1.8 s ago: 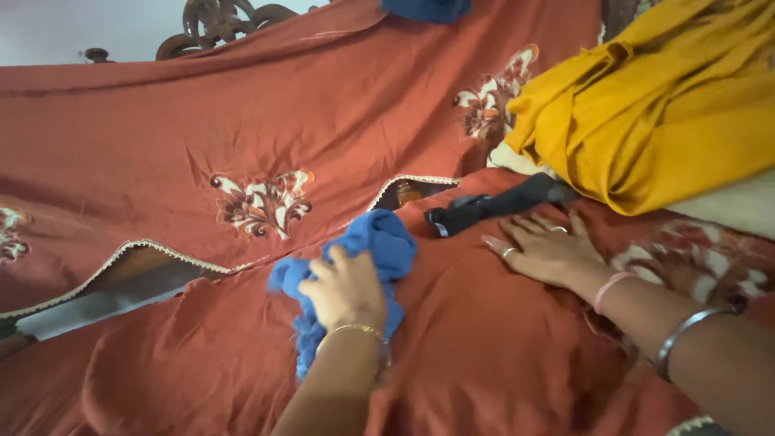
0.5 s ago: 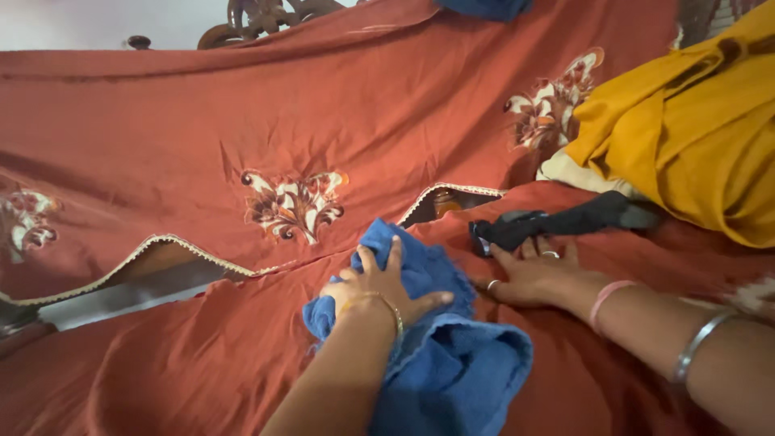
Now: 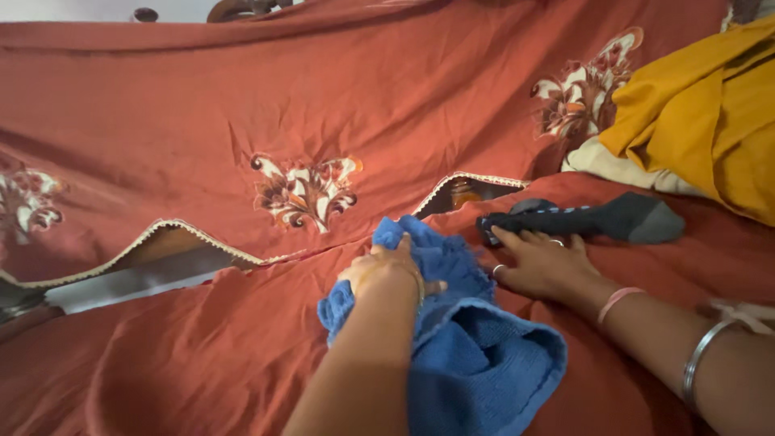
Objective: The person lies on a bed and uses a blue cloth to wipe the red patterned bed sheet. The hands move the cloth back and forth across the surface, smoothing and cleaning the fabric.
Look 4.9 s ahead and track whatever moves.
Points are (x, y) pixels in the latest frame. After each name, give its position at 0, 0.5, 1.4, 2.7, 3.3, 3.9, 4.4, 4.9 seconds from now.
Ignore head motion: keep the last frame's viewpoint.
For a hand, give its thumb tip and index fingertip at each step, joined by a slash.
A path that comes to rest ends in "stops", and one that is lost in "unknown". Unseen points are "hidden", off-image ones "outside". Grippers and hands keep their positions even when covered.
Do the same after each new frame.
blue towel: (446, 327) (452, 320) (286, 320) (317, 338) (327, 349) (370, 291) (345, 321) (351, 336)
left hand: (445, 293)/(403, 236) (437, 294)/(413, 242) (321, 174)/(306, 149) (449, 286)/(387, 229) (449, 330)/(431, 268) (440, 231)/(423, 175) (459, 282)/(420, 233) (461, 295)/(432, 242)
right hand: (487, 268)/(494, 226) (509, 275)/(508, 247) (508, 288)/(508, 264) (485, 280)/(486, 258) (498, 286)/(495, 259) (492, 287)/(492, 263) (476, 275)/(481, 254) (513, 274)/(521, 259)

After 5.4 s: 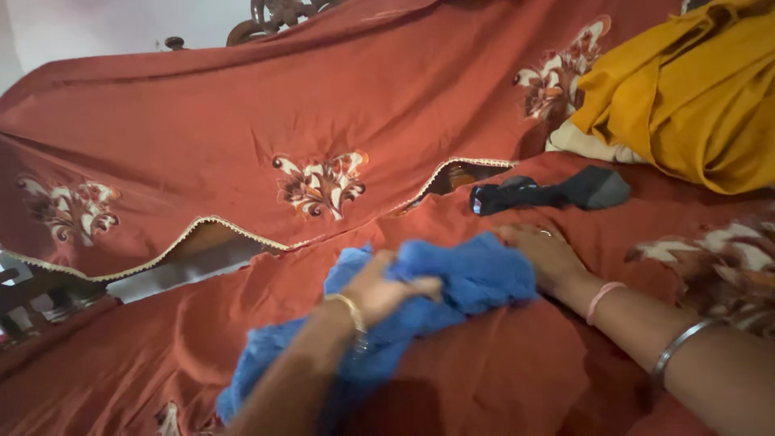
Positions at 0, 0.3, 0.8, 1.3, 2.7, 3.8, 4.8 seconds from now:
blue towel: (381, 315) (344, 283) (326, 323) (349, 282) (355, 330) (310, 318) (308, 312)
left hand: (438, 285)/(438, 276) (372, 225)/(352, 190) (401, 280)/(402, 239) (356, 248)/(362, 243) (398, 292)/(398, 281) (386, 276)/(379, 238) (412, 256)/(404, 240)
right hand: (496, 261)/(491, 233) (490, 252)/(487, 241) (485, 251)/(484, 235) (487, 260)/(484, 245) (467, 266)/(461, 244) (452, 252)/(455, 237) (442, 256)/(442, 227)

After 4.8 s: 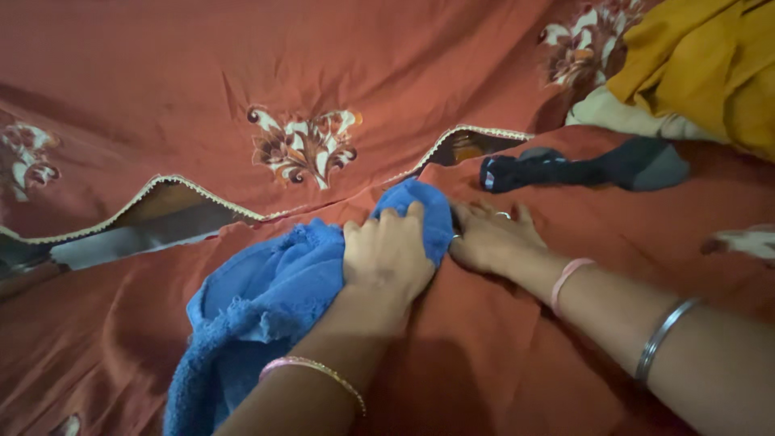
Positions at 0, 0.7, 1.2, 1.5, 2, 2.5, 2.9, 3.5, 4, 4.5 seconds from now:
blue towel: (297, 297) (188, 311) (252, 296) (273, 307) (106, 320) (297, 308) (261, 311) (87, 372) (271, 428) outside
left hand: (422, 238)/(412, 219) (218, 250)/(215, 244) (361, 238)/(373, 204) (387, 238)/(394, 219) (184, 277)/(191, 254) (426, 254)/(426, 236) (363, 237)/(361, 231) (158, 313)/(173, 285) (401, 355)/(410, 289) outside/(186, 351)
right hand: (453, 240)/(454, 206) (444, 240)/(444, 217) (443, 246)/(444, 217) (444, 245)/(446, 221) (439, 243)/(441, 220) (454, 251)/(450, 239) (456, 238)/(450, 227) (432, 252)/(419, 237) (447, 301)/(435, 271) (452, 307)/(445, 266)

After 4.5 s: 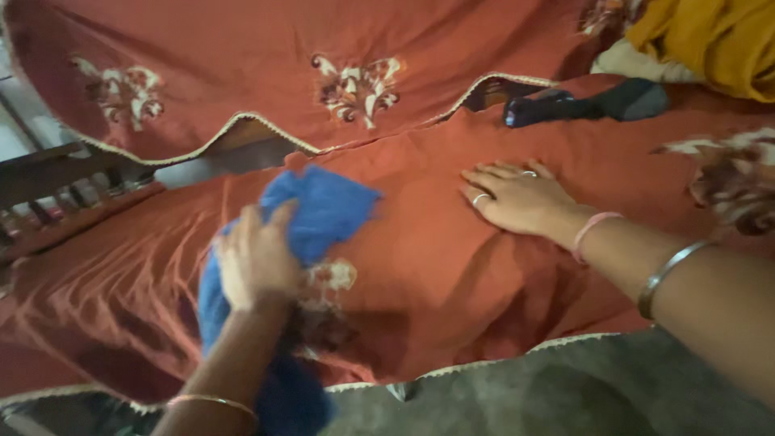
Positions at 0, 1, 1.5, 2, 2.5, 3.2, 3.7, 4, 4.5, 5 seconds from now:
blue towel: (279, 272) (361, 271) (222, 328) (287, 255) (362, 251) (359, 210) (355, 208) (366, 206) (426, 193) (374, 207)
left hand: (296, 271)/(290, 211) (414, 230)/(436, 192) (185, 259)/(156, 247) (299, 187)/(290, 141) (453, 181)/(455, 153) (434, 130)/(431, 123) (417, 121)/(411, 116) (413, 119)/(409, 114) (381, 136)/(367, 134) (327, 160)/(318, 155)
right hand: (472, 196)/(470, 172) (493, 202)/(488, 177) (493, 200)/(486, 176) (494, 207)/(486, 181) (493, 190)/(494, 176) (446, 165)/(454, 158) (427, 154)/(438, 149) (434, 147)/(452, 144) (446, 167)/(442, 147) (443, 189)/(440, 146)

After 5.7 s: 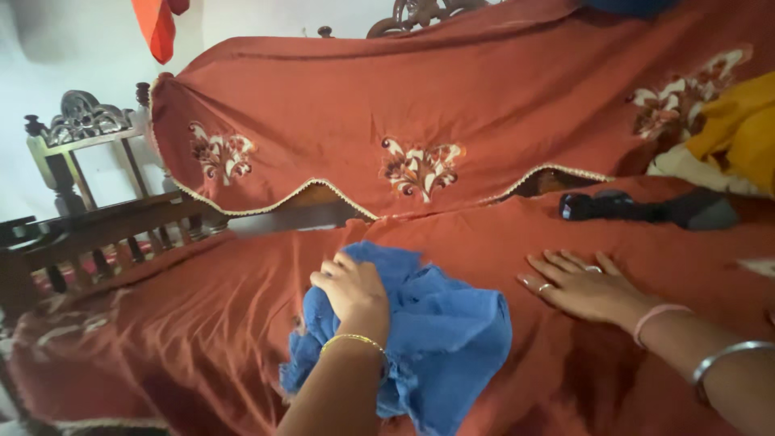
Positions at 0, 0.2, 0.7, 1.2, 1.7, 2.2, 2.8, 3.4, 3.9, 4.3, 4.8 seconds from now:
blue towel: (406, 333) (406, 343) (413, 336) (464, 317) (508, 312) (433, 310) (439, 354) (476, 373) (545, 386) (354, 386) (446, 376)
left hand: (358, 278)/(352, 275) (361, 288)/(355, 282) (468, 254)/(464, 240) (539, 221)/(530, 213) (475, 214)/(466, 210) (376, 243)/(368, 236) (385, 277)/(380, 263) (537, 273)/(528, 261) (528, 364)/(568, 296) (322, 344)/(317, 282) (455, 315)/(487, 244)
right hand: (534, 290)/(529, 264) (544, 299)/(533, 275) (547, 288)/(542, 258) (556, 247)/(561, 224) (550, 256)/(544, 232) (587, 269)/(556, 251) (597, 278)/(589, 256) (647, 294)/(650, 262) (663, 295)/(661, 265) (608, 291)/(602, 265) (487, 335)/(473, 293)

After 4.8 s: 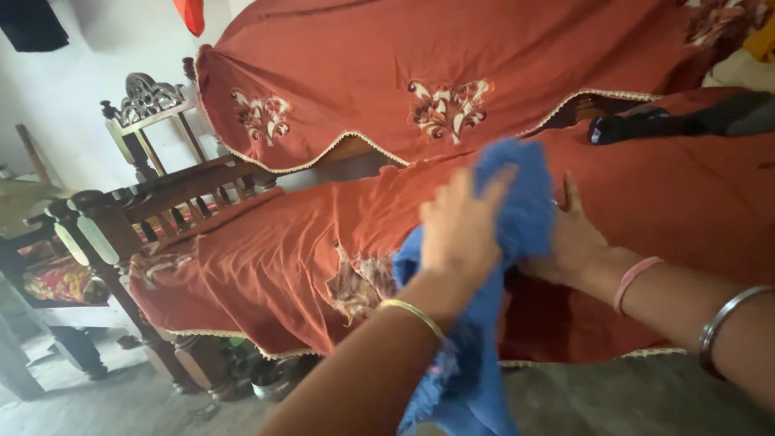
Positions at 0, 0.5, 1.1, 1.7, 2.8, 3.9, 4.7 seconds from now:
blue towel: (472, 285) (304, 311) (350, 260) (288, 282) (303, 258) (324, 196) (283, 272)
left hand: (481, 235)/(509, 169) (286, 271)/(278, 231) (358, 242)/(368, 200) (278, 243)/(284, 219) (315, 215)/(290, 181) (333, 151)/(320, 96) (263, 228)/(244, 200)
right hand: (517, 257)/(506, 221) (429, 256)/(437, 196) (363, 279)/(371, 238) (421, 230)/(437, 199) (513, 216)/(510, 165) (533, 183)/(519, 129) (534, 201)/(527, 147)

